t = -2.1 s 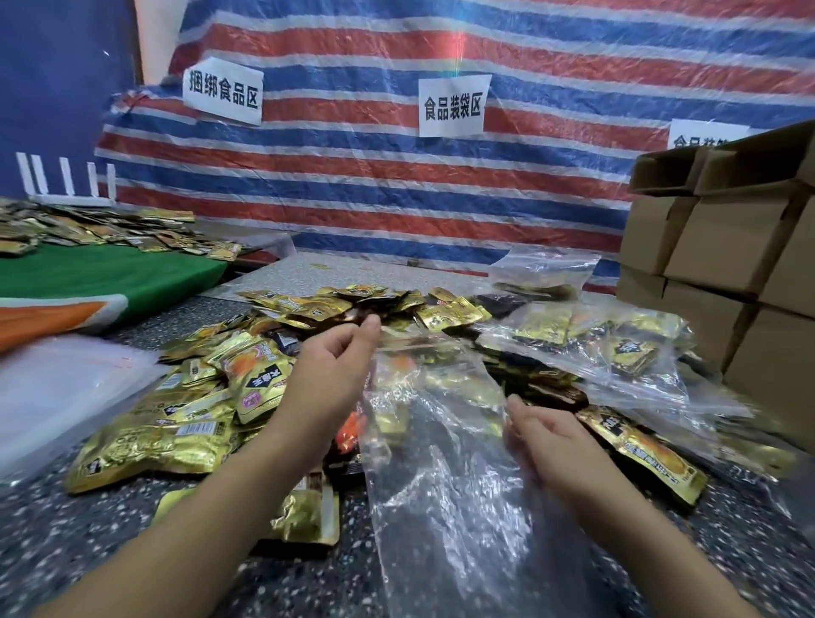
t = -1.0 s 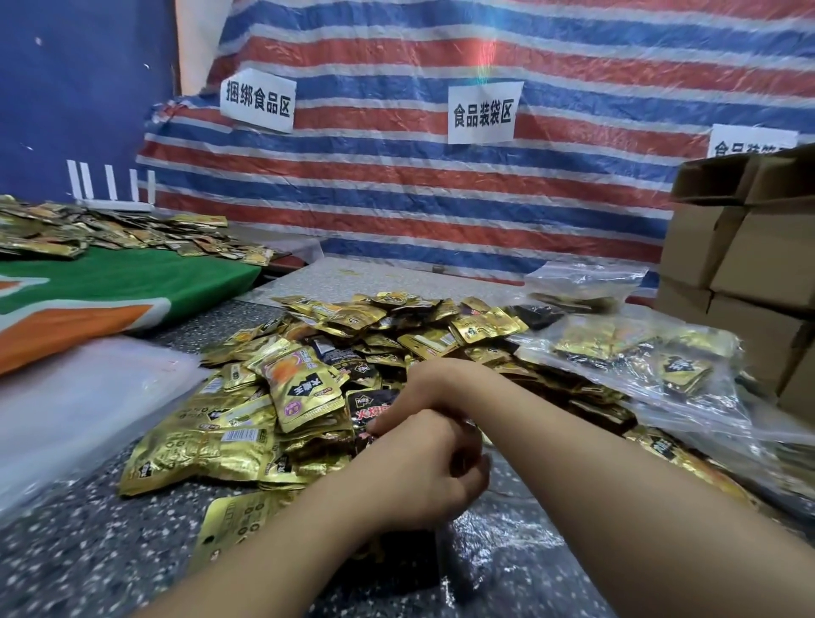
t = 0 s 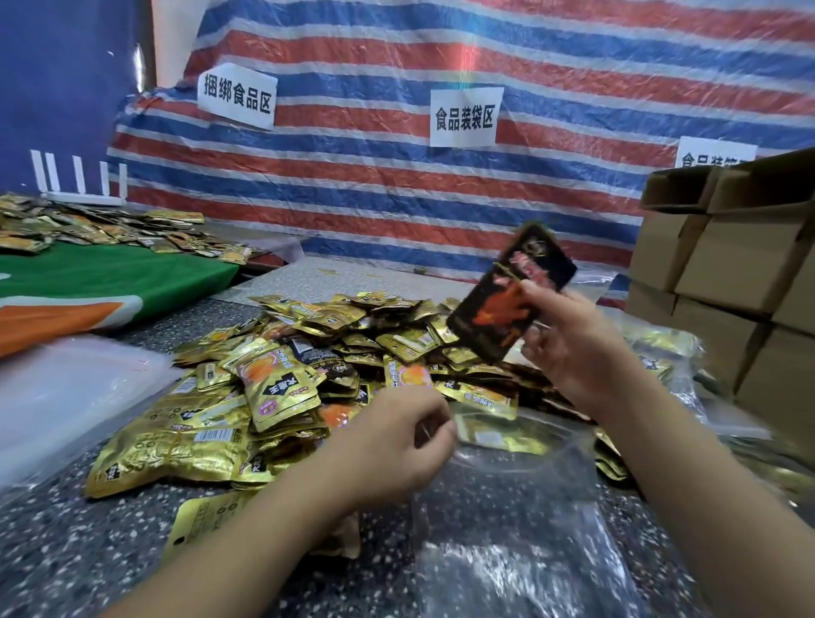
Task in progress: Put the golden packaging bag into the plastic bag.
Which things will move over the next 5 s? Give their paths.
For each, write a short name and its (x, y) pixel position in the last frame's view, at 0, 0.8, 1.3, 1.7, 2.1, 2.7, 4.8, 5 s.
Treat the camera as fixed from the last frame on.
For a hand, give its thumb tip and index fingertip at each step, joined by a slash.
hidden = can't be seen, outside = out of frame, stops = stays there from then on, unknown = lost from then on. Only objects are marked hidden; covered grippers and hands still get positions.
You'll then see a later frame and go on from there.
clear zip plastic bag: (516, 529) (484, 536) (482, 539) (467, 525) (463, 511) (469, 482) (471, 499) (476, 487)
black snack packet: (512, 293) (518, 430) (500, 465) (471, 489) (468, 494) (465, 529) (473, 525) (472, 526)
golden snack packet: (276, 385) (276, 385) (276, 385) (276, 385) (276, 385) (276, 385) (366, 262) (510, 239)
left hand: (458, 424)/(447, 437) (456, 399)/(443, 423) (459, 402)/(452, 413) (444, 384)/(444, 401) (439, 358)/(444, 367) (433, 351)/(440, 366) (436, 391)/(428, 421) (446, 398)/(444, 418)
right hand: (517, 290)/(510, 289) (519, 433)/(505, 393) (497, 454)/(482, 435) (491, 466)/(504, 464) (505, 410)/(512, 428) (497, 349)/(510, 381) (370, 261)/(370, 276) (511, 247)/(500, 240)

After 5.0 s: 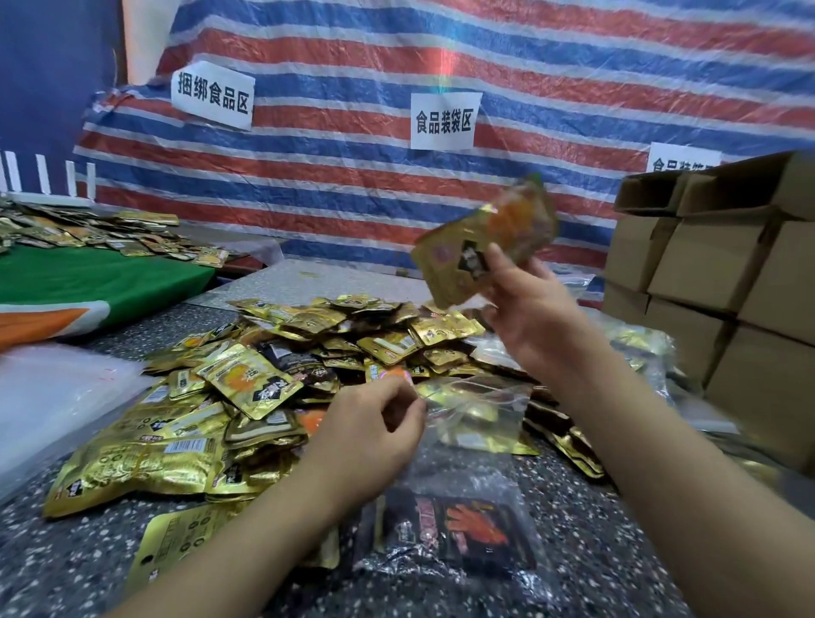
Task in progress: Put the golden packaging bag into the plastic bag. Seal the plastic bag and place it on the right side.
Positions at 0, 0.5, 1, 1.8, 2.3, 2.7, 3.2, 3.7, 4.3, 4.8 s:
clear zip plastic bag: (456, 491) (461, 500) (459, 509) (456, 511) (453, 517) (451, 487) (477, 450) (461, 480) (459, 480) (454, 481)
black snack packet: (452, 530) (455, 532) (452, 530) (450, 543) (440, 548) (444, 554) (459, 565) (449, 562) (444, 559) (443, 558)
golden snack packet: (486, 242) (531, 355) (495, 410) (475, 437) (455, 468) (460, 476) (479, 481) (468, 486) (459, 487) (456, 486)
left hand: (425, 401)/(424, 421) (430, 412)/(435, 421) (434, 397)/(433, 419) (425, 381)/(432, 392) (435, 390)/(439, 400) (419, 344)/(429, 355) (431, 293)/(445, 288) (415, 344)/(433, 362) (415, 347)/(437, 368) (415, 347)/(431, 363)
right hand: (488, 250)/(477, 243) (525, 382)/(522, 353) (504, 419)/(490, 403) (485, 434)/(471, 409) (477, 452)/(482, 478) (475, 423)/(498, 425) (550, 361)/(580, 319) (542, 367)/(525, 373) (494, 347)/(494, 317) (417, 352)/(428, 363)

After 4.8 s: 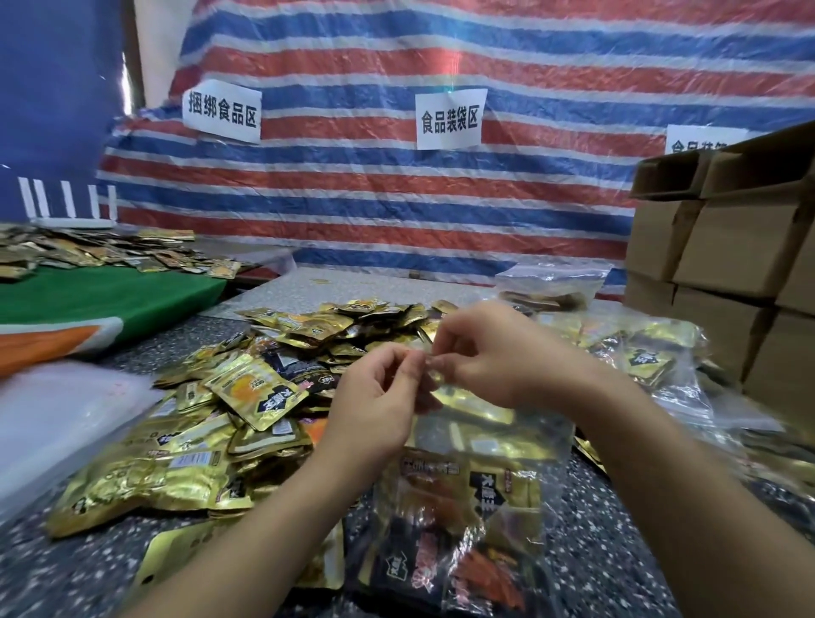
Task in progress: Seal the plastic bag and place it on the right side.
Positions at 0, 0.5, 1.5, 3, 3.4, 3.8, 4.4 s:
clear zip plastic bag: (465, 491) (483, 499) (480, 496) (472, 496) (470, 494) (467, 494) (447, 482)
golden snack packet: (465, 497) (466, 497) (463, 496) (460, 497) (453, 495) (450, 494) (436, 489)
left hand: (419, 351)/(437, 367) (420, 359)/(437, 372) (422, 365)/(439, 376) (411, 359)/(425, 372) (414, 356)/(429, 368) (412, 354)/(433, 362) (384, 333)/(405, 348)
right hand: (422, 356)/(433, 367) (425, 364)/(439, 372) (428, 369)/(442, 379) (429, 364)/(439, 379) (433, 360)/(442, 371) (430, 361)/(447, 377) (433, 346)/(451, 361)

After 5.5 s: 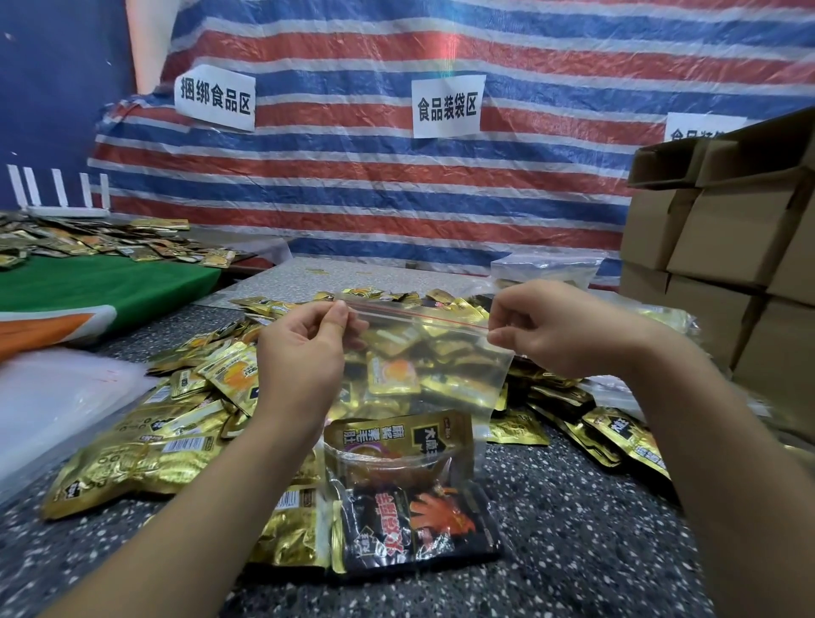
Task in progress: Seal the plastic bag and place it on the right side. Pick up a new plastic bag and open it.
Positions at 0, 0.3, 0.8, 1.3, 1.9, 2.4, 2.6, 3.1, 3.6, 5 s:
clear zip plastic bag: (410, 433) (420, 437) (422, 456) (420, 465) (583, 279) (562, 285) stops
golden snack packet: (400, 450) (411, 455) (416, 462) (415, 462) hidden hidden hidden hidden hidden hidden
left hand: (337, 302)/(365, 320) (353, 316)/(376, 333) (392, 337)/(398, 351) (360, 322)/(373, 335) (360, 325)/(380, 334) (376, 336)/(394, 350) (378, 339)/(394, 352) (395, 339)/(397, 378) (375, 319)/(380, 359) (110, 313)/(116, 310)
right hand: (483, 332)/(495, 340) (496, 356)/(500, 362) (436, 396)/(431, 416) (431, 420)/(445, 431) (575, 272)/(560, 289) (571, 299)/(562, 304) (565, 294)/(556, 307) (478, 390)/(474, 442) (472, 401)/(476, 465) (439, 438)/(440, 465)

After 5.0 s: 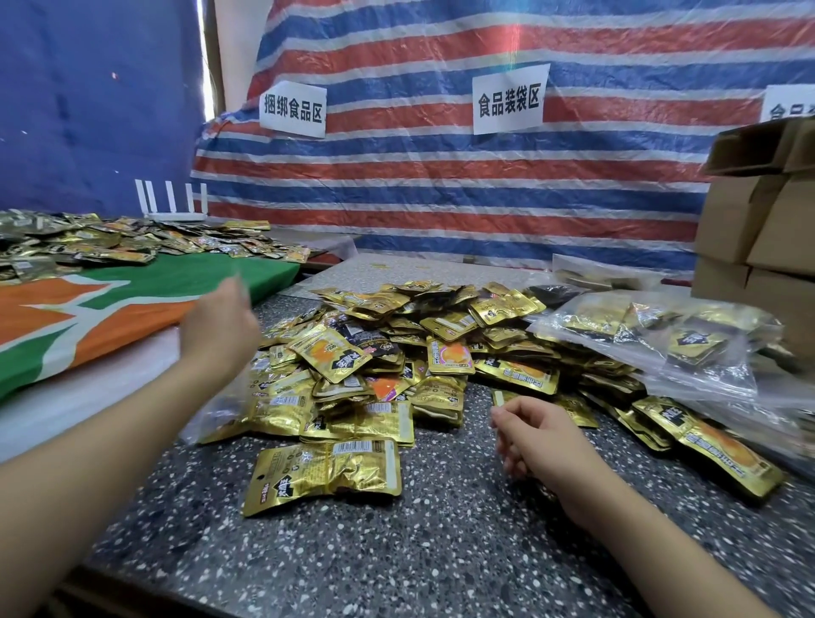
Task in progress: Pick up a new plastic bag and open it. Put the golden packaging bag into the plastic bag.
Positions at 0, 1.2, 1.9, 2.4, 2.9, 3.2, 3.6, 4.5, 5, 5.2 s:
clear zip plastic bag: (223, 401) (591, 350) (602, 417) (601, 379) (593, 376) (601, 387) (609, 409) (589, 481) (506, 480) (496, 476)
left hand: (232, 296)/(234, 294) (520, 371)/(530, 380) (517, 381)/(513, 397) (535, 418)/(507, 420) (519, 409)/(524, 424) (515, 392)/(521, 416) (501, 382)/(505, 353) (520, 382)/(493, 406) (460, 331)/(434, 385) (462, 340)/(436, 390)
right hand: (490, 410)/(490, 433) (614, 329)/(584, 322) (517, 387)/(504, 393) (516, 388)/(504, 390) (514, 394)/(507, 404) (532, 375)/(536, 392) (566, 374)/(575, 396) (636, 370)/(646, 369) (585, 367)/(582, 400) (583, 336)/(586, 366)

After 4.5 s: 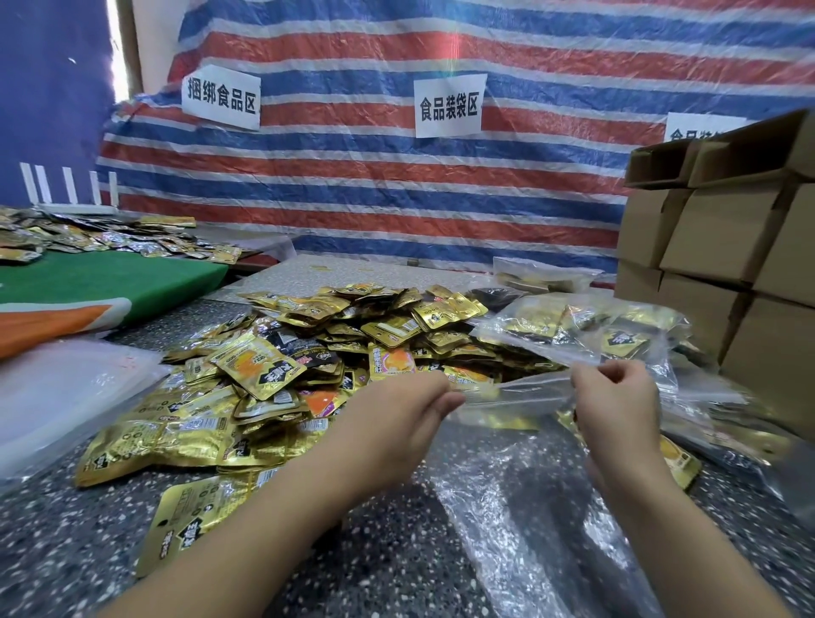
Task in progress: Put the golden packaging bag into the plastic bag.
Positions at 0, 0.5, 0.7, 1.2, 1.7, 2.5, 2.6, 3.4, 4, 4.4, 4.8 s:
clear zip plastic bag: (535, 491) (452, 499) (441, 497) (445, 480) (445, 477) (474, 508) (476, 512) (463, 507) (423, 506) (437, 491) (444, 493)
golden snack packet: (448, 311) (448, 311) (448, 311) (432, 311) (435, 315) (545, 324) (543, 333) (492, 416) (450, 468) (466, 461) (471, 485)
left hand: (465, 391)/(437, 418) (401, 338)/(373, 399) (403, 348)/(375, 404) (424, 373)/(393, 413) (430, 380)/(397, 420) (437, 398)/(426, 422) (438, 399)/(426, 420) (443, 385)/(438, 406) (434, 375)/(435, 391) (421, 353)/(426, 370) (423, 335)/(426, 355)
right hand: (576, 373)/(584, 371) (529, 372)/(526, 406) (525, 339)/(529, 371) (463, 318)/(433, 296) (455, 318)/(426, 305) (552, 331)/(546, 312) (548, 332)/(537, 319) (497, 413)/(478, 406) (474, 402)/(483, 445) (483, 404)/(488, 412) (487, 379)/(499, 398)

